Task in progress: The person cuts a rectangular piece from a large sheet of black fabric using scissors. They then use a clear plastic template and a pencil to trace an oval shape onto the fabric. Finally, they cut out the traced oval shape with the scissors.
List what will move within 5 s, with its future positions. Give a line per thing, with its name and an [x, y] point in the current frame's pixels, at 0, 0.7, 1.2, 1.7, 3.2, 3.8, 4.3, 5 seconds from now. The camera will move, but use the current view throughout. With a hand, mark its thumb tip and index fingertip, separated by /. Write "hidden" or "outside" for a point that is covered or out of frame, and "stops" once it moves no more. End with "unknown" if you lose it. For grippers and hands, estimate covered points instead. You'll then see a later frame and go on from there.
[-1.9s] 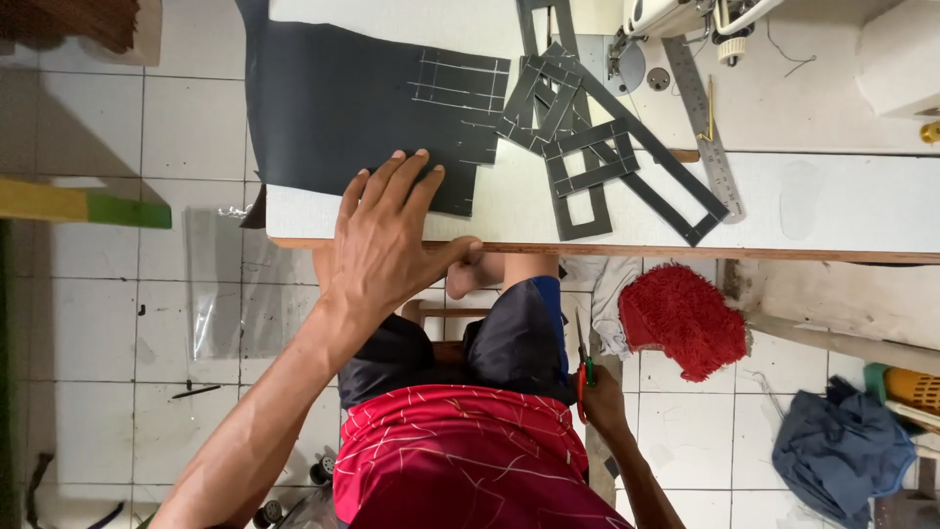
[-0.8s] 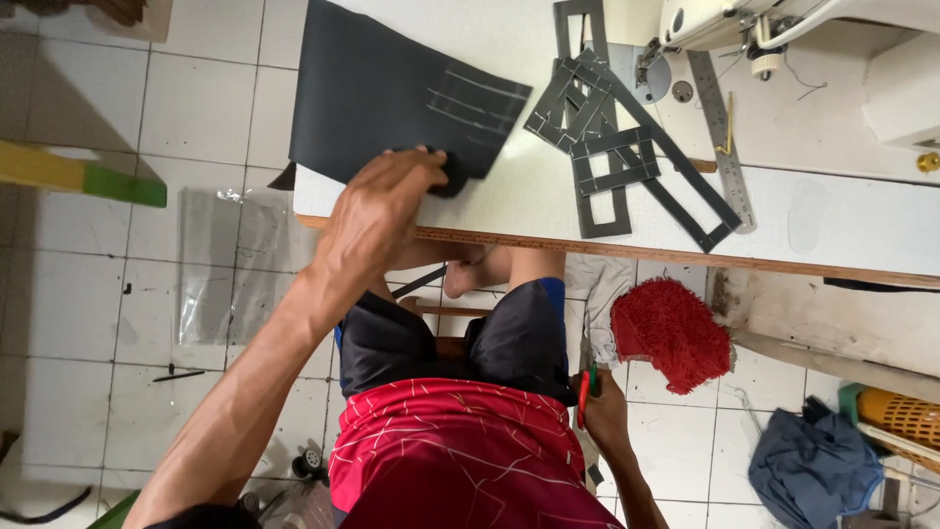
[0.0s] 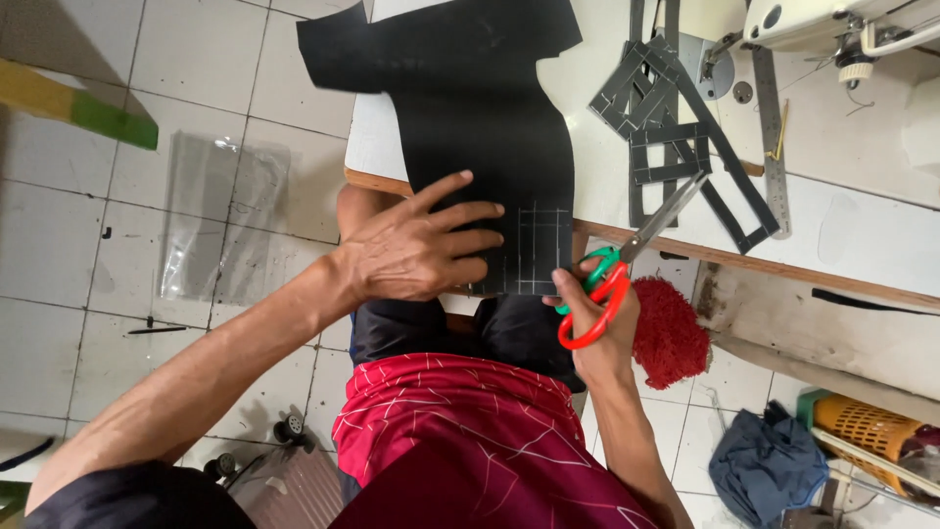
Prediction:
scissors with red and green handles: [629, 251] [620, 257] [617, 280] [549, 377] [542, 369] [539, 362] [536, 346] [534, 331]
large black fabric sheet: [477, 129] [486, 176] [481, 200] [483, 219] stops
left hand: [487, 269]/[470, 271] [469, 323]/[455, 282] [498, 297]/[492, 268] [508, 313]/[489, 276] stops
right hand: [559, 272]/[579, 267] [557, 278]/[580, 271] [575, 300]/[581, 295] [546, 416]/[530, 407] [530, 402]/[523, 407] [525, 389]/[522, 400] [523, 367]/[513, 376] [517, 355]/[513, 364]

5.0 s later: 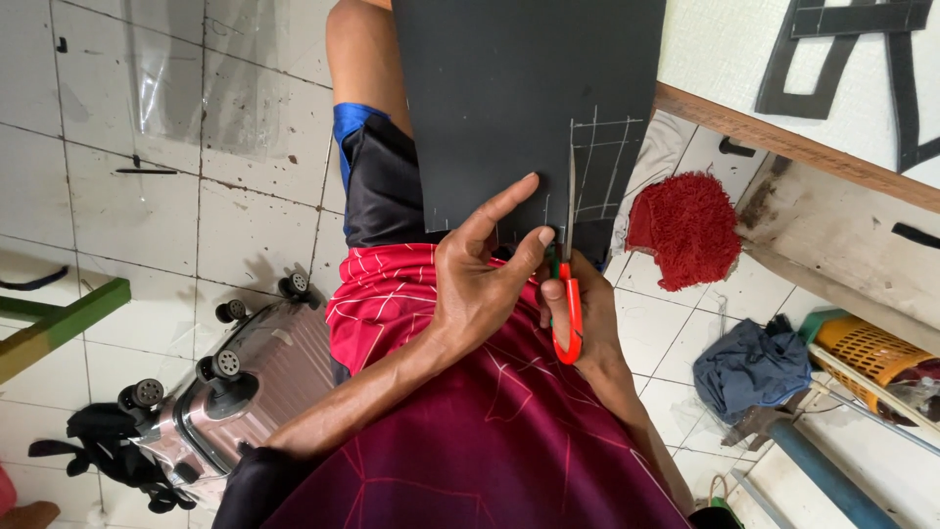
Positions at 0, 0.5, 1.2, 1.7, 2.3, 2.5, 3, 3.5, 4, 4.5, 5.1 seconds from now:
scissors with red and green handles: [567, 250] [566, 244] [606, 270] [676, 252] [684, 220] [675, 216] [671, 216] [672, 216] [666, 218] [656, 208] [648, 207]
large black fabric sheet: [529, 88] [528, 82] [505, 79] [482, 70] stops
left hand: [541, 236]/[523, 179] [540, 238]/[524, 180] [533, 207]/[498, 164] [499, 201]/[451, 170] [481, 209]/[440, 168] [479, 212]/[437, 170] stops
right hand: [542, 281]/[533, 284] [544, 264]/[533, 275] [584, 307]/[580, 294] [675, 288]/[668, 289] [694, 255]/[728, 266] [675, 226]/[740, 252] [682, 252]/[693, 263] [681, 247]/[714, 268] [680, 240]/[702, 271] [665, 245]/[668, 255] [656, 245]/[662, 254]

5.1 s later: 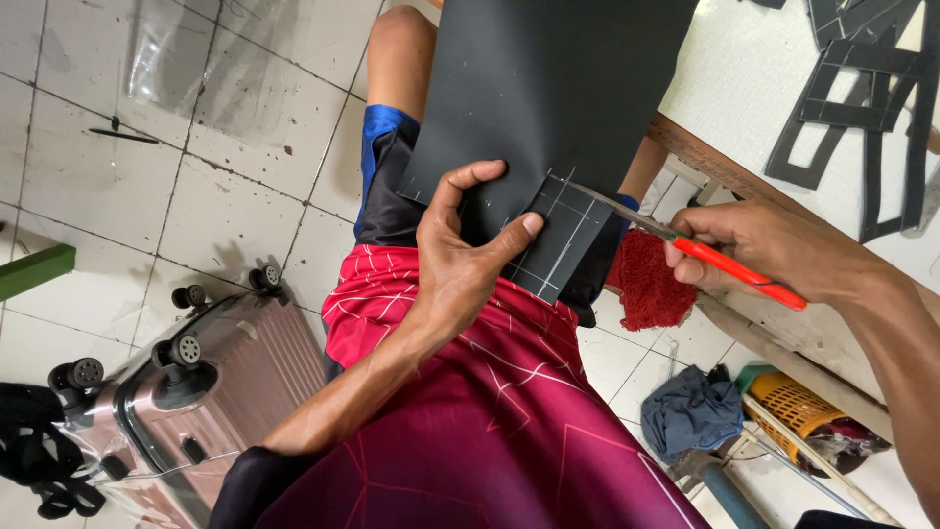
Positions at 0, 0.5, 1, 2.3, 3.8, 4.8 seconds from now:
scissors with red and green handles: [670, 237] [664, 236] [662, 235] [650, 217] [785, 202] [575, 311]
large black fabric sheet: [551, 88] [552, 86] [552, 89] [569, 52] [776, 13] [776, 13]
small black rectangular fabric piece: hidden hidden hidden [561, 226] [662, 200] [577, 159]
left hand: [535, 217]/[501, 172] [537, 218]/[504, 170] [536, 219]/[503, 171] [554, 212]/[507, 154] [614, 256]/[611, 176] [557, 201]/[572, 190]
right hand: [675, 270]/[676, 280] [672, 272]/[672, 281] [661, 276]/[698, 283] [560, 257]/[578, 229] [676, 205]/[707, 201] [578, 349]/[548, 343]

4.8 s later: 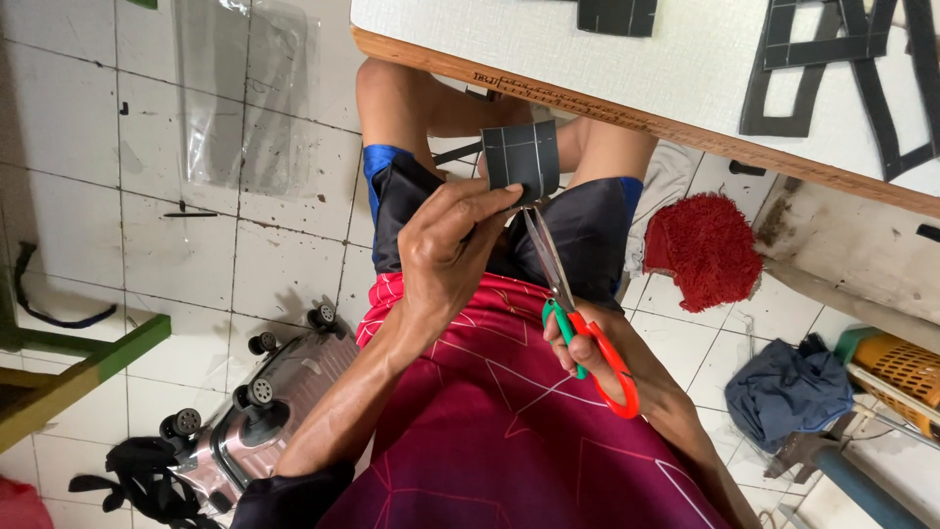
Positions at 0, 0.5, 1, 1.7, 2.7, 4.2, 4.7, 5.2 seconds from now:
scissors with red and green handles: [566, 304] [564, 301] [539, 282] [555, 265] [540, 266] [544, 270] [534, 269] [533, 268]
small black rectangular fabric piece: [521, 162] [536, 172] [454, 94] [495, 121] [491, 160] [485, 164] [484, 169] [483, 176]
left hand: [514, 204]/[521, 192] [519, 223]/[515, 201] [464, 144]/[413, 105] [508, 161]/[488, 144] [491, 166]/[498, 160] [487, 172]/[496, 170] [488, 178]/[492, 179] [491, 184]/[492, 179]
right hand: [567, 342]/[549, 340] [556, 323]/[558, 334] [564, 287]/[560, 293] [568, 302]/[516, 310] [563, 291]/[519, 315] [559, 295]/[516, 312] [526, 293]/[512, 298] [521, 292]/[530, 313]

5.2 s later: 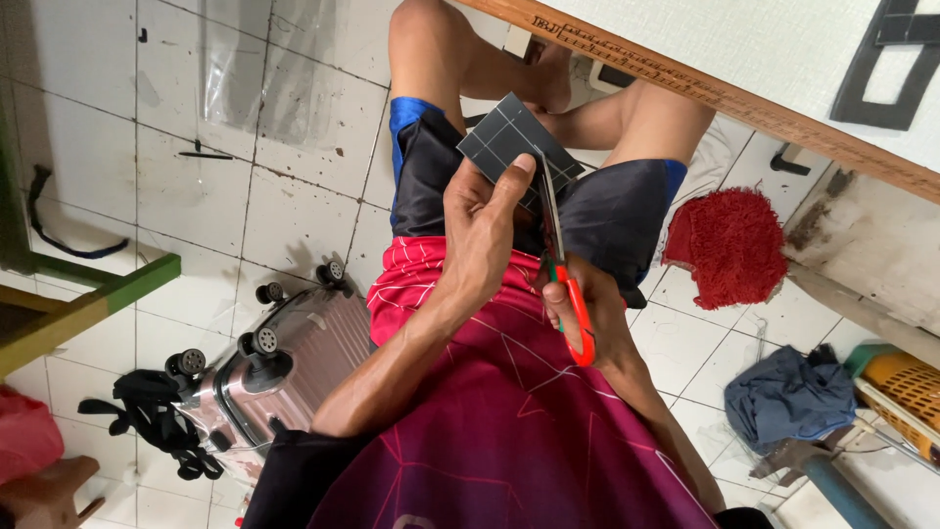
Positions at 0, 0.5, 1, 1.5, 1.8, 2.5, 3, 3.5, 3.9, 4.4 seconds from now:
scissors with red and green handles: [558, 257] [558, 256] [568, 264] [575, 262] [569, 261] [568, 259] [566, 256] [565, 257] [565, 267] [586, 280]
small black rectangular fabric piece: [519, 150] [512, 152] [522, 154] [532, 174] [528, 173] [535, 177] [533, 176] [533, 176] [528, 175] [523, 210]
left hand: [526, 161]/[528, 154] [523, 159]/[526, 156] [517, 159]/[529, 170] [533, 173]/[532, 197] [530, 174]/[531, 200] [536, 177]/[539, 201] [540, 171]/[543, 196] [539, 179]/[542, 195] [520, 177]/[526, 198] [521, 216]/[509, 235]
right hand: [543, 282]/[549, 304] [545, 282]/[556, 306] [572, 292]/[542, 303] [574, 291]/[550, 293] [560, 291]/[548, 294] [558, 287]/[539, 290] [554, 285]/[540, 289] [548, 283]/[544, 298] [569, 298]/[537, 303] [596, 315]/[568, 313]

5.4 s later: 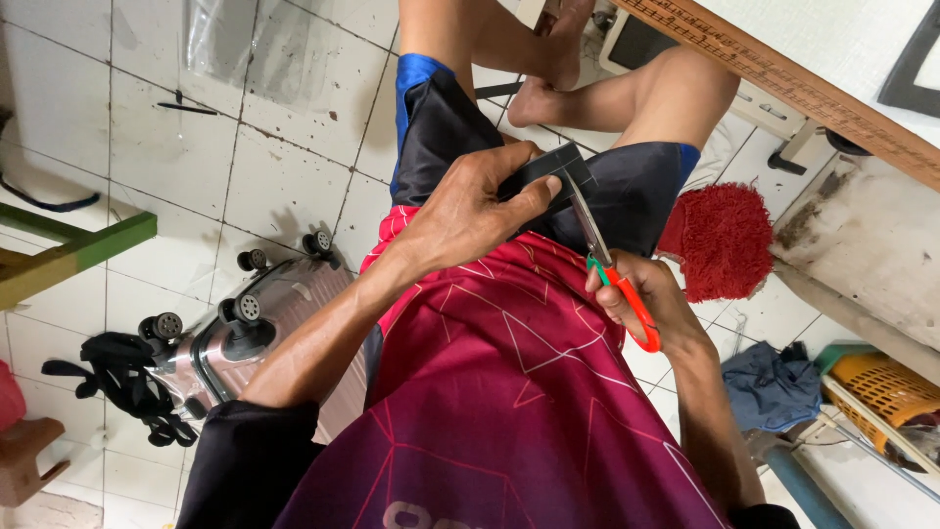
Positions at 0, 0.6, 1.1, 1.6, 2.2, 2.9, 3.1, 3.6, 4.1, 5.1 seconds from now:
scissors with red and green handles: [602, 259] [605, 257] [604, 254] [605, 254] [711, 176] [638, 212] [570, 258] stops
small black rectangular fabric piece: [549, 176] [547, 179] [544, 176] [547, 175] [581, 227] [542, 115] [528, 98] [548, 122] [563, 121] [556, 126]
left hand: [545, 183]/[535, 202] [547, 185]/[538, 202] [546, 183]/[535, 202] [544, 186]/[535, 200] [572, 233]/[567, 220] [546, 135]/[551, 94] [529, 121]/[535, 70] [548, 145]/[553, 87] [561, 149]/[565, 89] [558, 155]/[562, 89]
right hand: [596, 295]/[592, 293] [599, 290]/[595, 293] [594, 290]/[597, 291] [588, 295]/[600, 289] [610, 218]/[645, 201] [584, 243]/[579, 233] [586, 298]/[541, 298] [597, 287]/[541, 298] [600, 289]/[537, 301] [567, 285]/[545, 286]

